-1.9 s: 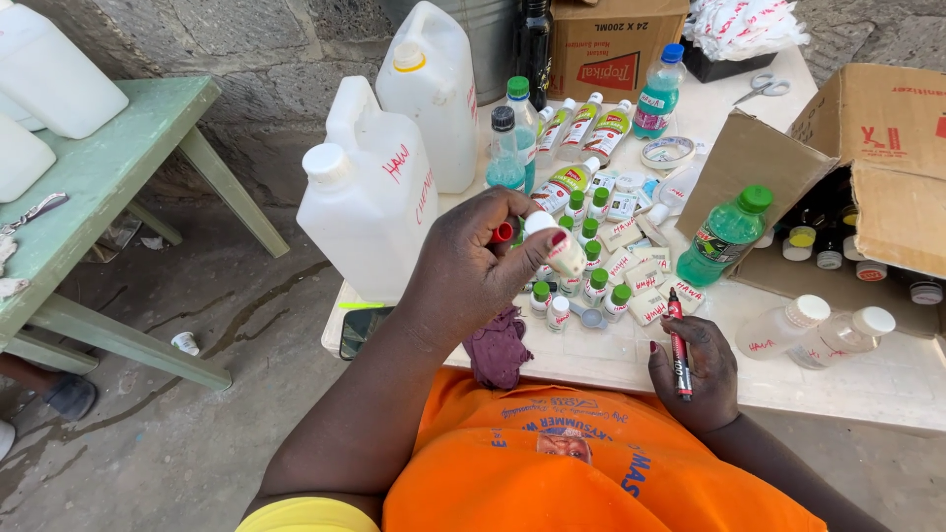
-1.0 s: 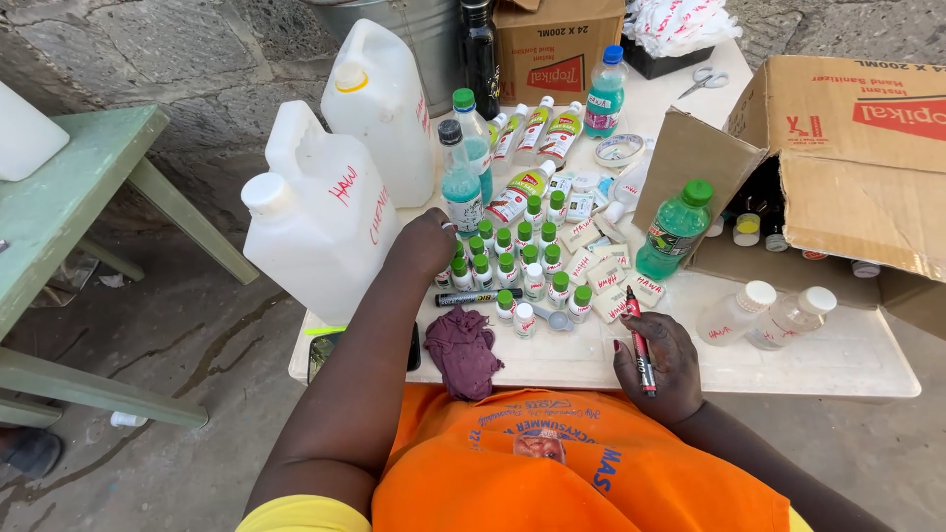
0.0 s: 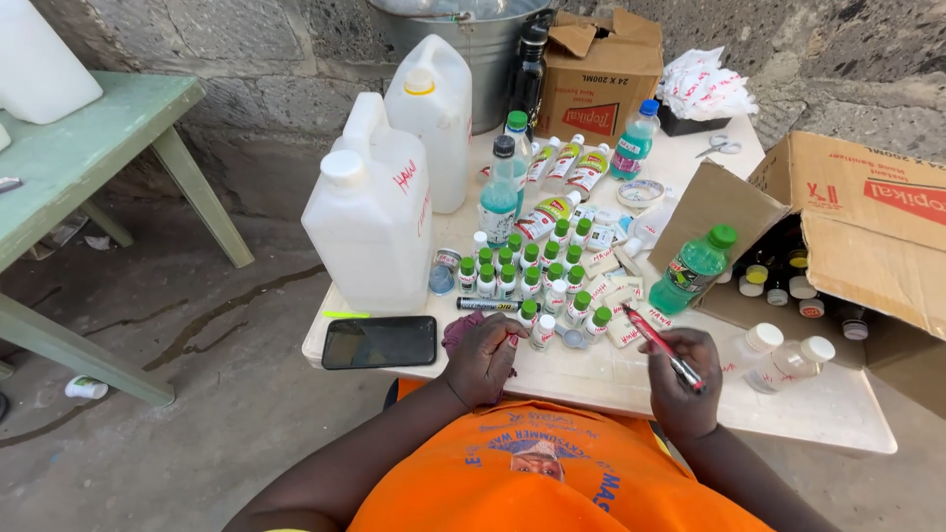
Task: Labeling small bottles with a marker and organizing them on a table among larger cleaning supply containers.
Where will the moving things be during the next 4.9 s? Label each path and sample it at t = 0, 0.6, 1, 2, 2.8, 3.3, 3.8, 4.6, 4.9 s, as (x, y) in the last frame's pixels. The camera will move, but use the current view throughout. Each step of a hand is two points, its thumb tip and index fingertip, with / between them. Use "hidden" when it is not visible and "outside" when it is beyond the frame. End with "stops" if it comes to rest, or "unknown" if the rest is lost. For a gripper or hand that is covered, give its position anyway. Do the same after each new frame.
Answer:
red marker: (665, 349) (583, 361) (572, 366) (574, 369) (579, 371) (516, 314) (501, 304) (481, 288) (468, 307)
red marker cap: (511, 340) (508, 341) (515, 347) (525, 355) (546, 368) (496, 330) (482, 319) (473, 311) (468, 320)
clear flat sanitizer bottle with white cap: (650, 223) (650, 223) (650, 223) (650, 223) (650, 223) (650, 223) (639, 196) (614, 139) (564, 177)
left hand: (512, 340)/(525, 335) (513, 341)/(516, 338) (524, 349)/(524, 338) (525, 353)/(527, 345) (549, 379)/(544, 361) (498, 336)/(499, 326) (486, 327)/(488, 316) (477, 320)/(479, 302) (476, 319)/(477, 319)
right hand: (654, 345)/(664, 341) (587, 357)/(581, 354) (574, 364)/(568, 359) (576, 368)/(568, 363) (566, 367)/(561, 363) (617, 290)/(621, 290) (623, 239)/(621, 242) (656, 102)/(682, 119) (588, 109)/(602, 145)

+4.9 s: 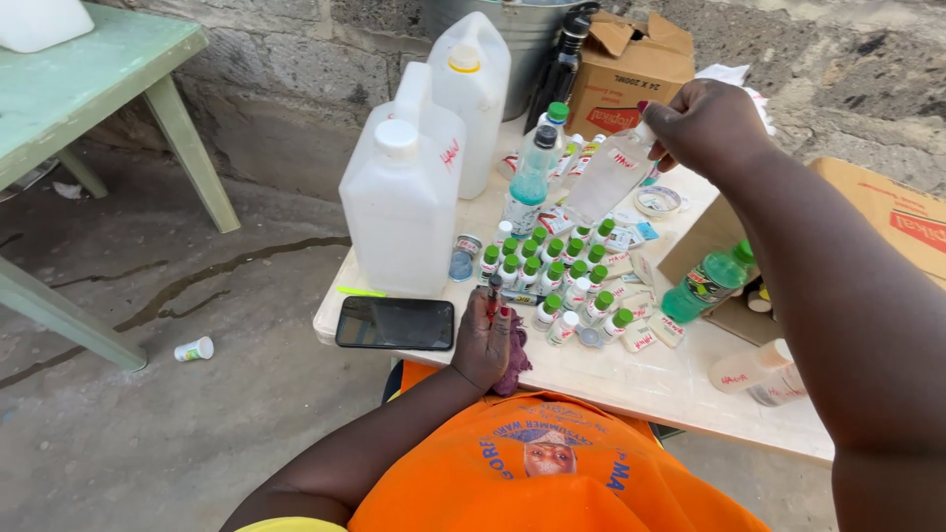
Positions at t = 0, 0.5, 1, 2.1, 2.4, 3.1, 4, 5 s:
red marker: (494, 296) (491, 291) (481, 315) (482, 330) (487, 327) (495, 344) (430, 305) (529, 396)
red marker cap: (492, 309) (491, 306) hidden hidden hidden (489, 319) (467, 336) (517, 371)
purple cloth: (514, 355) (514, 355) (514, 355) (514, 355) (514, 355) (514, 355) hidden (639, 365)
clear flat sanitizer bottle with white cap: (612, 174) (541, 206) (518, 263) (521, 280) (519, 273) (509, 273) (530, 321) (592, 343)
left hand: (503, 308)/(500, 308) (501, 309)/(504, 308) (512, 307)/(484, 315) (520, 316)/(493, 317) (519, 312)/(490, 314) (511, 316)/(485, 300) (484, 360)/(561, 308) (547, 371)/(556, 315)
right hand: (647, 109)/(657, 147) (566, 139)/(581, 169) (534, 229)/(549, 226) (516, 279)/(531, 262) (519, 283)/(546, 257) (528, 302)/(540, 260) (504, 368)/(510, 336) (616, 353)/(625, 335)

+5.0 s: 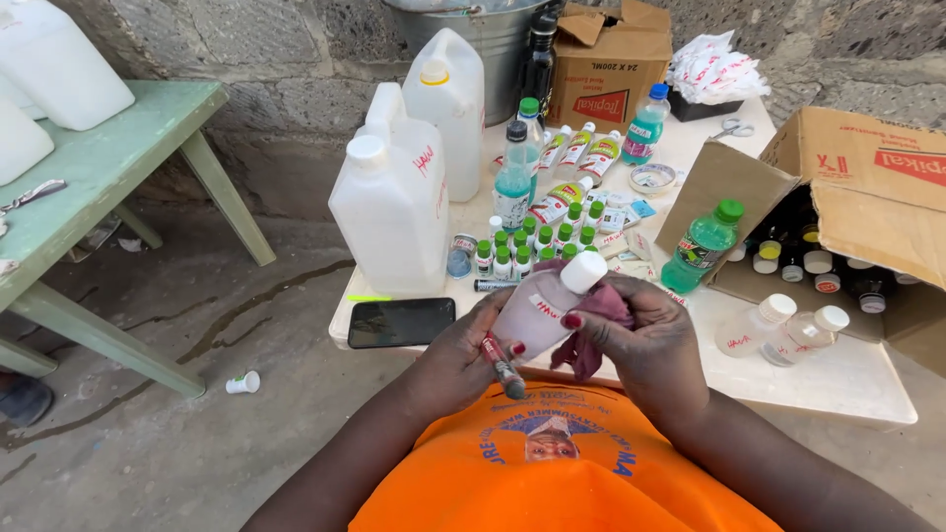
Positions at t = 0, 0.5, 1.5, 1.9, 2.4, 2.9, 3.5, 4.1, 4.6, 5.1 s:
red marker: (503, 366) (470, 375) (532, 352) (521, 325) (495, 301) (519, 316) (507, 301) (486, 282) (471, 270) (441, 279)
red marker cap: (489, 346) (492, 346) (496, 346) (487, 339) (482, 336) (496, 354) (493, 346) (475, 324) (468, 313) (449, 316)
purple cloth: (594, 325) (626, 345) (599, 329) (549, 347) (556, 341) (621, 354) (609, 283) (542, 327) (520, 329) (496, 334)
clear flat sanitizer bottle with white cap: (544, 309) (554, 370) (554, 303) (541, 291) (542, 286) (558, 321) (545, 308) (534, 274) (510, 264) (474, 270)
left hand: (515, 343)/(522, 291) (504, 384)/(548, 345) (510, 346)/(521, 289) (515, 341)/(519, 284) (512, 344)/(514, 281) (516, 360)/(523, 297) (515, 349)/(526, 294) (495, 322)/(490, 270) (481, 310)/(470, 275) (466, 311)/(452, 282)
right hand: (571, 317)/(579, 300) (622, 378)/(595, 309) (586, 321)/(586, 328) (566, 376)/(552, 342) (539, 407)/(518, 377) (620, 299)/(621, 301) (590, 306)/(609, 255) (537, 333)/(558, 273) (511, 315)/(528, 305) (485, 272)/(494, 253)

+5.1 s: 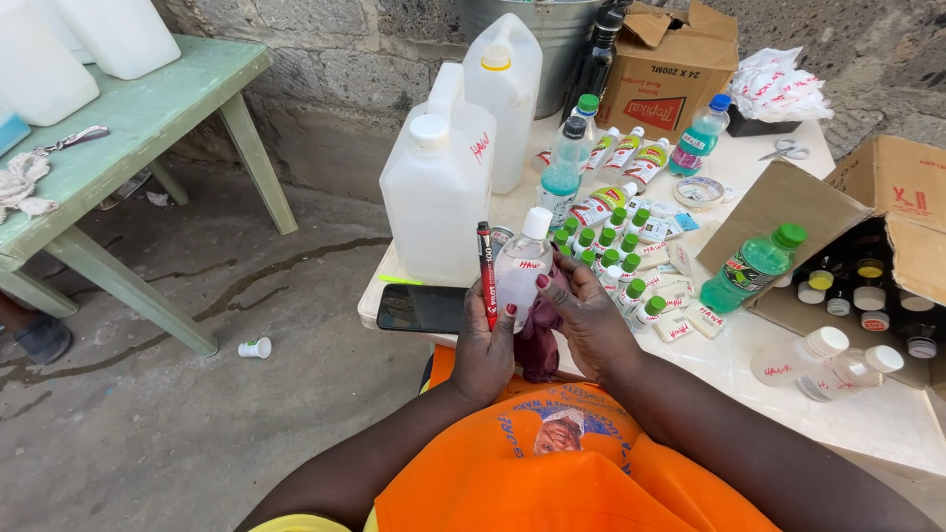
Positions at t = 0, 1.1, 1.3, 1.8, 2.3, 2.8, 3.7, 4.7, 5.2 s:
red marker: (486, 273) (488, 293) (482, 292) (474, 287) (473, 283) (433, 282) (512, 290) (537, 303) (512, 290)
red marker cap: (491, 312) (499, 321) (493, 320) (489, 313) (481, 313) (460, 309) (511, 321) (524, 335) (506, 312)
purple cloth: (540, 337) (543, 350) (542, 351) (532, 348) (548, 318) (524, 328) (513, 305) stops
clear flat sanitizer bottle with white cap: (522, 269) (519, 279) (511, 277) (505, 278) (501, 270) (468, 266) (547, 289) (568, 308) (613, 294)
left hand: (509, 310)/(496, 278) (519, 320)/(505, 285) (509, 314)/(494, 282) (512, 312)/(495, 283) (495, 309)/(482, 281) (480, 304)/(460, 276) (528, 325)/(523, 290) (539, 335)/(545, 303) (517, 314)/(529, 292)
right hand: (536, 272)/(543, 254) (521, 327)/(527, 325) (519, 326)/(529, 324) (508, 331)/(518, 320) (538, 318)/(547, 291) (530, 317)/(543, 310) (556, 309)/(582, 276) (594, 291)/(603, 261) (660, 277)/(672, 257)

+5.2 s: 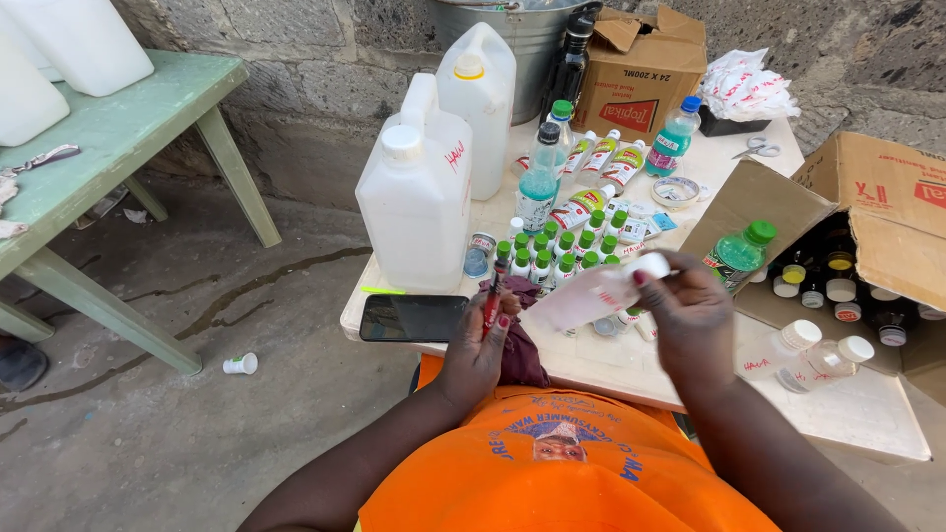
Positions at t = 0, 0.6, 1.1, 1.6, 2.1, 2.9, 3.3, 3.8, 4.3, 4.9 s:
red marker: (495, 294) (515, 292) (505, 299) (504, 298) (501, 299) (504, 303) (510, 308) (511, 319) (513, 317) (516, 307)
red marker cap: (489, 316) (505, 310) (502, 315) (499, 318) (495, 320) (499, 320) (504, 324) (503, 331) (504, 333) (507, 324)
clear flat sanitizer bottle with white cap: (594, 294) (722, 315) (725, 299) (519, 202) (487, 175) (493, 202) stops
clear sanitizer bottle with yellow-red label: (582, 207) (582, 207) (582, 207) (582, 207) (582, 207) (582, 207) (582, 207) (582, 207) (578, 205) (564, 184)
left hand: (500, 318)/(512, 295) (516, 313)/(524, 305) (514, 313)/(517, 322) (507, 311)/(517, 306) (503, 309)/(515, 305) (506, 315)/(517, 312) (517, 324)/(521, 306) (517, 332)/(513, 314) (517, 332)/(514, 314) (518, 331)/(515, 306)
right hand: (640, 276)/(651, 255) (753, 291)/(773, 280) (757, 283)/(780, 273) (508, 181)/(528, 159) (477, 150)/(489, 138) (517, 175)/(519, 153) (614, 171)/(608, 170) (618, 200)/(592, 183) (616, 196)/(607, 178) (572, 155)/(585, 158)

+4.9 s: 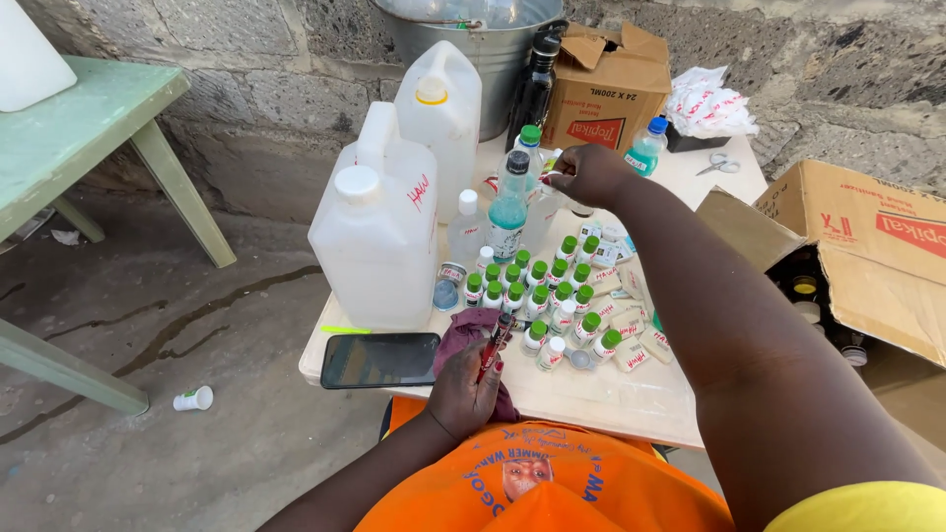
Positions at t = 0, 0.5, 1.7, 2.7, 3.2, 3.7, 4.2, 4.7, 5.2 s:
red marker: (495, 343) (491, 347) (471, 326) (479, 345) (482, 349) (491, 342) stops
clear sanitizer bottle with yellow-red label: (595, 181) (595, 181) (595, 181) (598, 170) (608, 174) (711, 216) (668, 365) (664, 384) (649, 403)
left hand: (498, 370)/(493, 342) (498, 363)/(503, 349) (487, 354)/(491, 346) (490, 358)/(493, 351) (492, 363)/(495, 349) (498, 360)/(504, 353) (490, 355)/(500, 346) stops
right hand: (547, 182)/(561, 185) (564, 240)/(573, 241) (564, 351)/(562, 356) (570, 209)/(578, 181) (610, 169)/(617, 165) (716, 272)/(717, 243) (664, 420)/(661, 360) (662, 444)/(669, 382) (663, 434)/(672, 385)

